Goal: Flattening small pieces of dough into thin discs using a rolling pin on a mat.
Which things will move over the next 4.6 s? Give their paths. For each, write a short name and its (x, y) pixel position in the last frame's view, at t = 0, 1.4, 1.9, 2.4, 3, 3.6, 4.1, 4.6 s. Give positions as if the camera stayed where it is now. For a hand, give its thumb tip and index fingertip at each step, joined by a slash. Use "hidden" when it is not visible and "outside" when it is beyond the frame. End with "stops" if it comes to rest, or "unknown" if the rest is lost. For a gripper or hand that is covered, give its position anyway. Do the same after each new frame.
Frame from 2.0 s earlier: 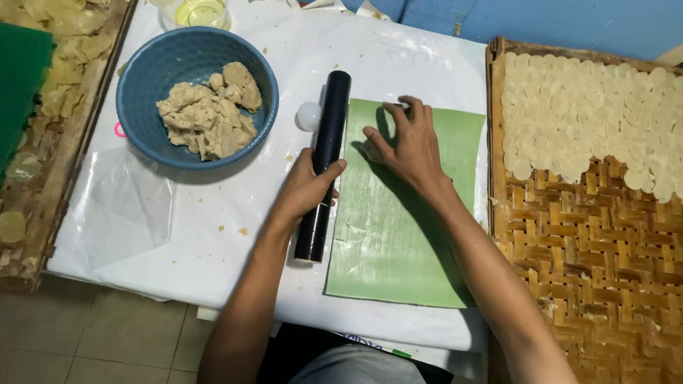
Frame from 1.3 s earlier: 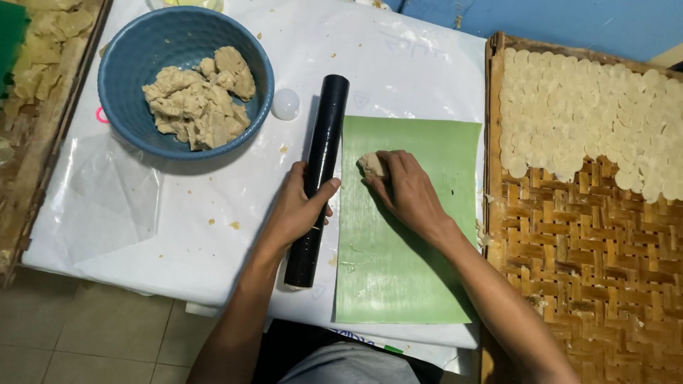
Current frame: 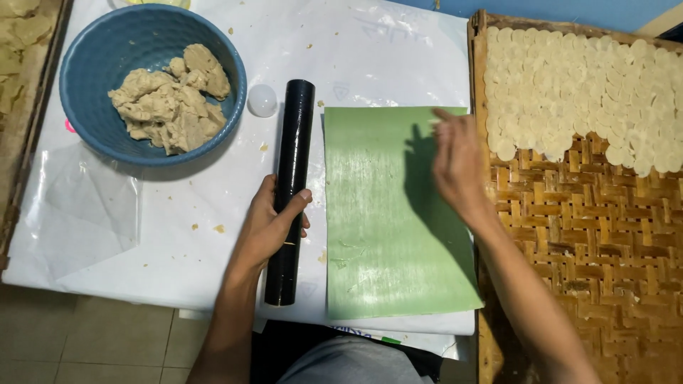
black rolling pin: (290, 190) (301, 195) (291, 188) (322, 184) (335, 179) (335, 168) (337, 156) (350, 159)
green mat: (399, 212) (396, 237) stops
small dough lump: (438, 130) (451, 97) (443, 92) stops
thin piece of beige dough: hidden (344, 176) (333, 178) (334, 171) (335, 161) stops
left hand: (307, 192)/(297, 189) (307, 217)/(301, 190) (297, 218)/(289, 184) (308, 202)/(321, 171) (340, 185)/(323, 151) (335, 158)/(312, 129) (334, 173)/(311, 144) (330, 180)/(323, 149)
right hand: (442, 125)/(433, 113) (448, 97)/(453, 82) (341, 186)/(332, 159) (426, 109)/(408, 100) (360, 164)/(352, 137) (358, 135)/(357, 110) (354, 95)/(359, 87) (369, 139)/(373, 134)

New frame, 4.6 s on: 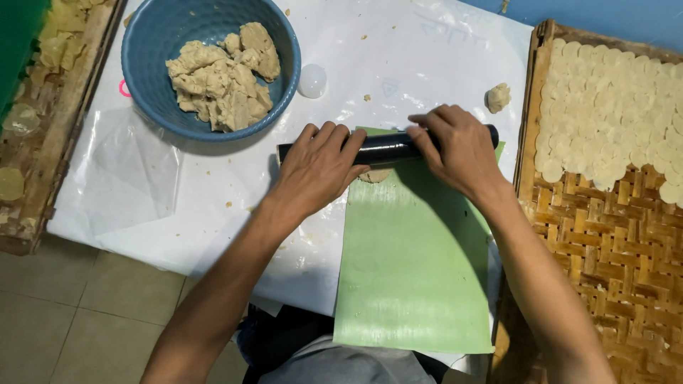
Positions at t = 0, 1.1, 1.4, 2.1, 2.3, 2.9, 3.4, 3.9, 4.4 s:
black rolling pin: (387, 147) (383, 140) (385, 139) (388, 160) (388, 154) (387, 177) (388, 185) (402, 128) (392, 164)
thin piece of beige dough: (375, 172) (375, 172) (375, 172) (375, 172) (375, 172) (375, 172) (375, 172) (377, 158) (378, 128)
left hand: (363, 165)/(362, 133) (370, 142)/(355, 108) (372, 107)/(357, 69) (371, 164)/(360, 132) (379, 119)/(363, 77) (371, 187)/(359, 147) (355, 189)/(363, 166) (345, 157)/(344, 126) (358, 180)/(363, 151)
right hand: (412, 128)/(415, 123) (413, 115)/(413, 97) (410, 108)/(425, 69) (407, 164)/(416, 129) (412, 126)/(420, 111) (408, 188)/(422, 152) (413, 199)/(423, 172) (383, 181)/(388, 160) (413, 161)/(410, 150)

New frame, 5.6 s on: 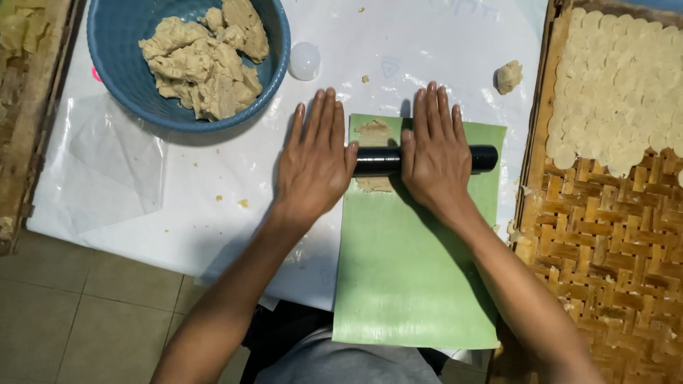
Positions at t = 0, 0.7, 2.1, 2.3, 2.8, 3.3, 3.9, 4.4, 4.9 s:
black rolling pin: (388, 161) (394, 147) (399, 176) (399, 188) (394, 226) (402, 171) (401, 182) (400, 213) (401, 169)
left hand: (355, 142)/(338, 105) (345, 155)/(359, 128) (371, 156)/(352, 114) (374, 192)/(356, 148) (357, 251)/(353, 226) (357, 179)/(360, 150) (369, 194)/(357, 152) (354, 223)/(352, 191) (351, 179)/(355, 152)
right hand: (404, 130)/(418, 90) (403, 116)/(426, 82) (415, 153)/(433, 115) (408, 192)/(425, 151) (410, 253)/(416, 231) (415, 170)/(425, 146) (404, 198)/(420, 154) (413, 226)/(423, 190) (415, 140)/(410, 114)

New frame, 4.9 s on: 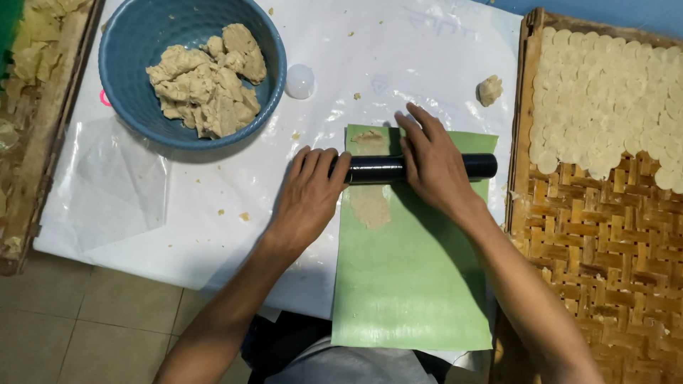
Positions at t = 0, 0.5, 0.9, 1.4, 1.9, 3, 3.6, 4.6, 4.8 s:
black rolling pin: (393, 169) (387, 190) (388, 195) (388, 177) (385, 150) (387, 162) (390, 180) (391, 183) (391, 175)
thin piece of beige dough: (369, 190) (369, 190) (361, 177) (368, 198) (368, 198) (372, 199) (374, 210) (369, 195) (369, 195)
left hand: (346, 180)/(348, 154) (346, 206)/(345, 182) (347, 208)/(347, 183) (345, 184)/(342, 163) (351, 125)/(327, 90) (342, 197)/(354, 167) (349, 220)/(360, 191) (363, 217)/(357, 189) (368, 204)/(356, 172)
right hand: (405, 141)/(398, 117) (376, 151)/(373, 142) (374, 165)/(369, 159) (386, 185)/(385, 151) (380, 114)/(383, 83) (380, 155)/(368, 144) (379, 170)/(365, 162) (374, 176)/(369, 172) (387, 176)/(386, 157)

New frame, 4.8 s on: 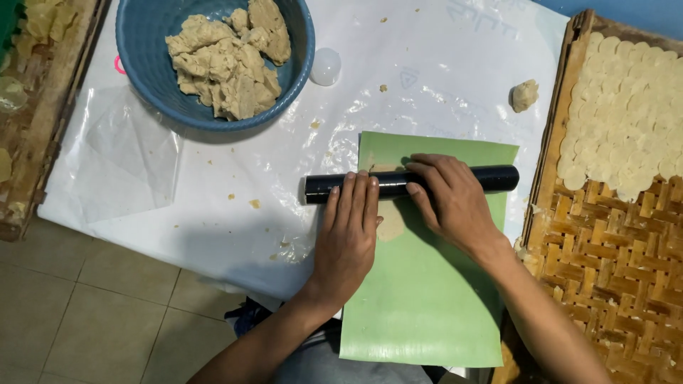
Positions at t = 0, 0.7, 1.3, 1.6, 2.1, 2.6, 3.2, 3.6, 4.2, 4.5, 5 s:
black rolling pin: (411, 183) (411, 152) (408, 159) (406, 133) (408, 112) (419, 72) (363, 92) (333, 158) (313, 168) (313, 167) (388, 151)
left hand: (383, 211)/(375, 176) (386, 133)/(361, 94) (385, 152)/(359, 114) (382, 100)/(355, 55) (378, 94)/(377, 74) (361, 109)/(355, 73) (317, 184)/(332, 161) (304, 237)/(317, 215) (309, 246)/(315, 221) (310, 246)/(315, 220) (335, 198)/(324, 164)
right hand: (407, 184)/(408, 163) (408, 112)/(416, 75) (400, 152)/(412, 114) (404, 100)/(407, 64) (411, 53)/(432, 15) (477, 66)/(459, 64) (378, 112)/(379, 114) (405, 89)/(399, 75) (379, 108)/(375, 102) (407, 139)/(402, 134) (432, 166)/(420, 152)

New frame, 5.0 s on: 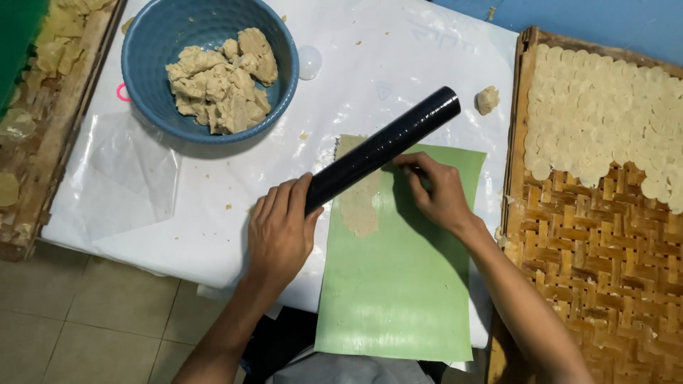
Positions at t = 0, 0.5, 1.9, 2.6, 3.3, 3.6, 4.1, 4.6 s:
black rolling pin: (365, 159) (382, 172) (382, 130) (339, 114) (309, 213) (308, 214) (324, 171) (334, 165)
left hand: (322, 206)/(310, 175) (348, 179)/(354, 154) (354, 141)/(351, 112) (299, 199)/(317, 197) (317, 267)/(337, 254) (316, 266)/(336, 257) (319, 226)/(345, 224) (334, 207)/(348, 207)
right hand: (408, 173)/(396, 161) (394, 176)/(394, 142) (430, 74)/(418, 66) (397, 133)/(400, 125) (352, 137)/(357, 129) (350, 161)/(348, 154) (361, 175)/(356, 166) (353, 218)/(344, 209)

